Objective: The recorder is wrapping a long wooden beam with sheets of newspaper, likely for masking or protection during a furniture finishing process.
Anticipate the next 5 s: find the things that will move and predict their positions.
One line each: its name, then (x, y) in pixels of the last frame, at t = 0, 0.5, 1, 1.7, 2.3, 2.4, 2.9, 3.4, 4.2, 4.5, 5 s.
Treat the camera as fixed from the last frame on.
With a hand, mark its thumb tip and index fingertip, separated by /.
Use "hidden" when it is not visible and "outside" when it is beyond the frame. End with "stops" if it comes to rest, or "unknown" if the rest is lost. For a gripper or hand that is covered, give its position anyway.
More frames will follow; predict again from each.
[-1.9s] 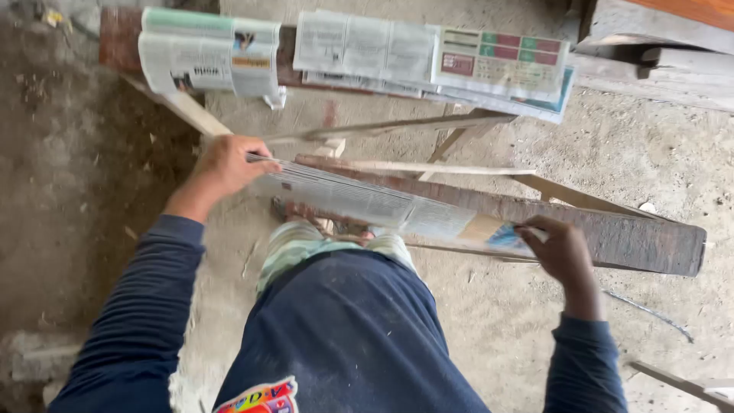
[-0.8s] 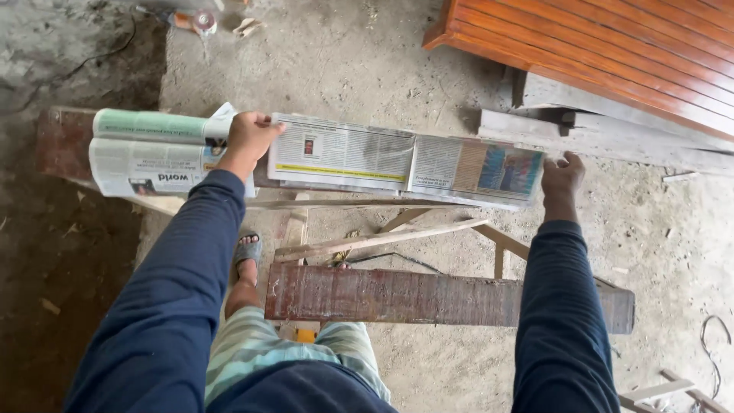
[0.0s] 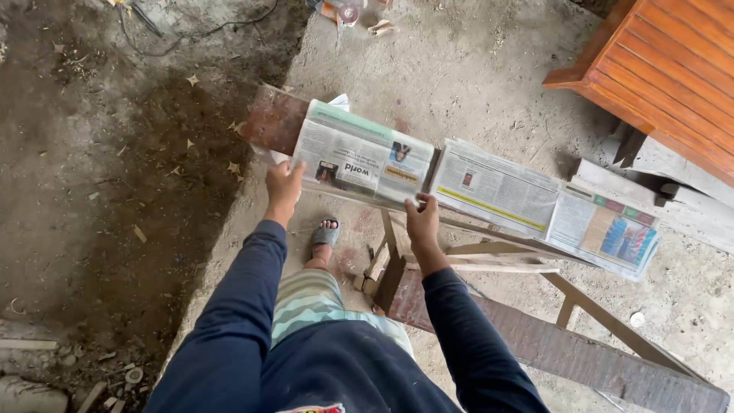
newspaper sheet with green panel and blue advert: (362, 157) (328, 198) (342, 210) (347, 223) (259, 160) (257, 157) (203, 153) (237, 173) (337, 234) (463, 261) (564, 314)
newspaper section with red photo and MVP headline: hidden hidden hidden hidden (407, 208) (409, 200) (396, 205) (382, 208) hidden hidden (405, 209)
left hand: (302, 165)/(295, 167) (274, 169)/(265, 168) (399, 259)/(379, 237) (365, 236)/(359, 233) (183, 145)/(196, 148) (183, 155)/(199, 155) (86, 133)/(94, 137) unknown
right hand: (406, 200)/(417, 195) (399, 224)/(398, 227) (384, 258)/(386, 260) (375, 264)/(370, 258) (491, 231)/(491, 236) (480, 234)/(481, 242) (470, 225)/(468, 231) (426, 234)/(433, 242) (498, 262)/(484, 242) (564, 307)/(565, 290) (648, 368)/(658, 365)

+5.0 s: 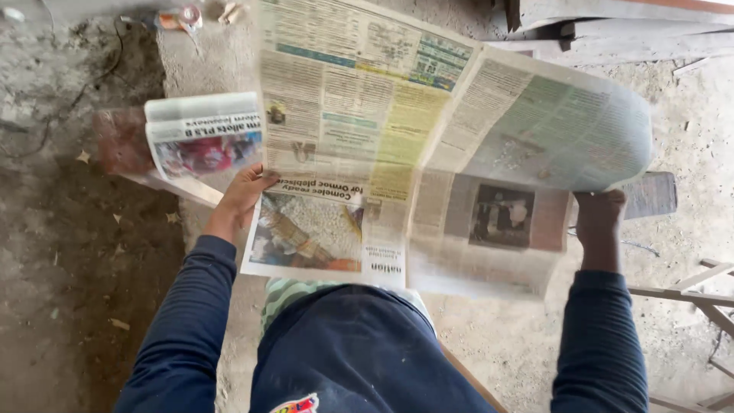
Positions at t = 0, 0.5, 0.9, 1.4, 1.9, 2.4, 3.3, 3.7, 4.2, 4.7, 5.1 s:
newspaper sheet with green panel and blue advert: (424, 166) (406, 181) (423, 190) (416, 224) (399, 209) (398, 209) (411, 220) (398, 227) (406, 239) (404, 239) (400, 231)
left hand: (276, 180)/(282, 173) (281, 212)/(281, 213) (291, 178)/(291, 172) (260, 211)/(261, 210) (270, 207)/(266, 208) (280, 232)/(278, 231) (271, 247)/(272, 249) (276, 246)/(273, 250) (284, 264)/(273, 257) (272, 238)/(273, 250) (266, 226)/(268, 226)
right hand: (568, 184)/(574, 176) (532, 170)/(531, 165) (547, 183)/(543, 180) (532, 183)/(529, 174) (527, 178)/(514, 174) (502, 178)/(513, 170) (532, 188)/(528, 177) (516, 200)/(523, 188) (526, 217)/(546, 197) (518, 204)/(520, 196) (511, 192)/(513, 190)

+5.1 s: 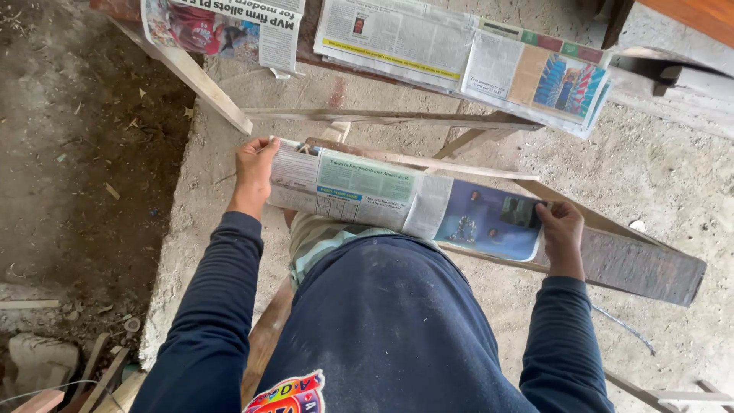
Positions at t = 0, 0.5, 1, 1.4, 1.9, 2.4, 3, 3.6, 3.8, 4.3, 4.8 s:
newspaper sheet with green panel and blue advert: (407, 200) (410, 205) (415, 203) (411, 199) (408, 203) (415, 201) (423, 204) (425, 206) (421, 206) (414, 205) (417, 211)
left hand: (277, 140)/(279, 142) (303, 146)/(304, 147) (298, 145)/(299, 146) (388, 183)/(386, 149) (408, 187)/(404, 178) (346, 169)/(341, 164) (297, 153)/(296, 150) (372, 189)/(375, 169) (385, 202)/(393, 174) (386, 203)/(385, 165) (353, 183)/(372, 159)
right hand: (540, 205)/(543, 204) (424, 192)/(430, 180) (441, 193)/(442, 190) (429, 186)/(431, 183) (425, 189)/(425, 185) (436, 188)/(437, 186) (445, 183)/(446, 181) (432, 178)/(437, 173) (419, 184)/(417, 162) (436, 206)/(459, 176) (495, 209)/(517, 179)

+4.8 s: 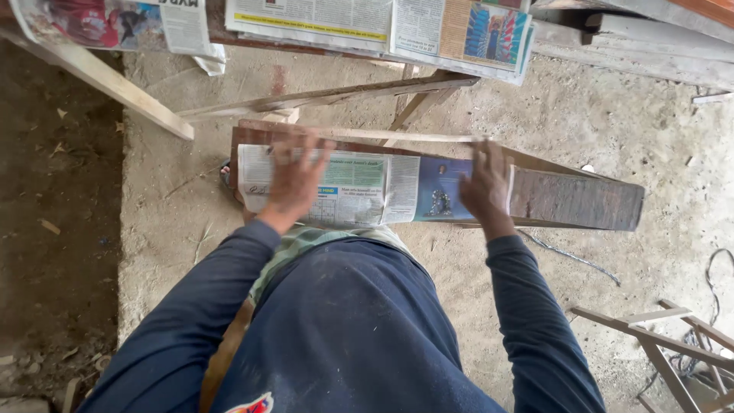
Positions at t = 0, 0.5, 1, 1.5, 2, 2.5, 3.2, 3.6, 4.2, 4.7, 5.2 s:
newspaper sheet with green panel and blue advert: (381, 188) (380, 175) (380, 179) (389, 165) (396, 142) (378, 157) (371, 158) (382, 154) (372, 145) (399, 153) (371, 192)
left hand: (311, 170)/(326, 142) (354, 179)/(350, 143) (269, 159)/(260, 131) (252, 127)/(249, 124) (178, 103)/(170, 105) (221, 191)/(220, 184) (416, 208)/(410, 201) (422, 193)/(416, 187) (404, 168)/(396, 167) (306, 158)/(302, 155) (293, 217)/(296, 213)
right hand: (459, 174)/(474, 140) (406, 177)/(423, 145) (489, 174)/(499, 140) (523, 157)/(522, 153) (595, 168)/(608, 176) (510, 214)/(514, 216) (466, 215)/(476, 198) (427, 198)/(434, 197) (524, 209)/(536, 209) (546, 235)/(555, 233) (517, 247)/(516, 247)

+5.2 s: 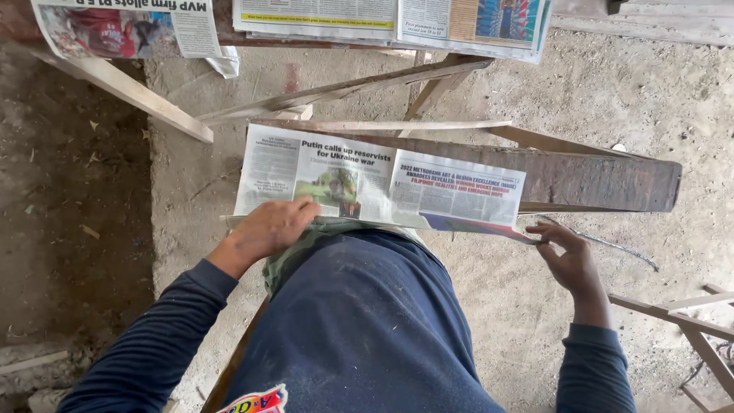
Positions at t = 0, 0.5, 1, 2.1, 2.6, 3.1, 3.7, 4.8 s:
newspaper sheet with green panel and blue advert: (384, 189) (395, 179) (395, 123) (399, 151) (404, 117) (379, 176) (381, 173) (376, 177)
left hand: (308, 216)/(311, 212) (260, 210)/(259, 209) (235, 118)/(225, 106) (233, 164)/(234, 157) (231, 131)/(235, 127) (250, 171)/(237, 182) (252, 162)/(238, 171) (250, 162)/(236, 173)
right hand: (539, 242)/(537, 242) (549, 204)/(550, 201) (571, 149)/(577, 143) (549, 179)/(543, 175) (560, 157)/(553, 161) (513, 196)/(513, 199) (512, 184)/(516, 192) (509, 185)/(512, 194)

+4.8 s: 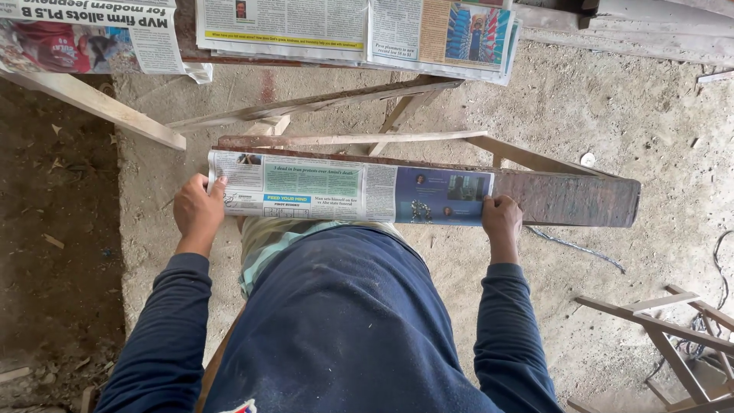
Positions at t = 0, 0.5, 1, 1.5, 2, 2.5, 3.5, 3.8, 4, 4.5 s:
newspaper sheet with green panel and blue advert: (356, 190) (353, 190) (367, 188) (373, 187) (374, 189) (374, 187) (369, 190) (364, 190) stops

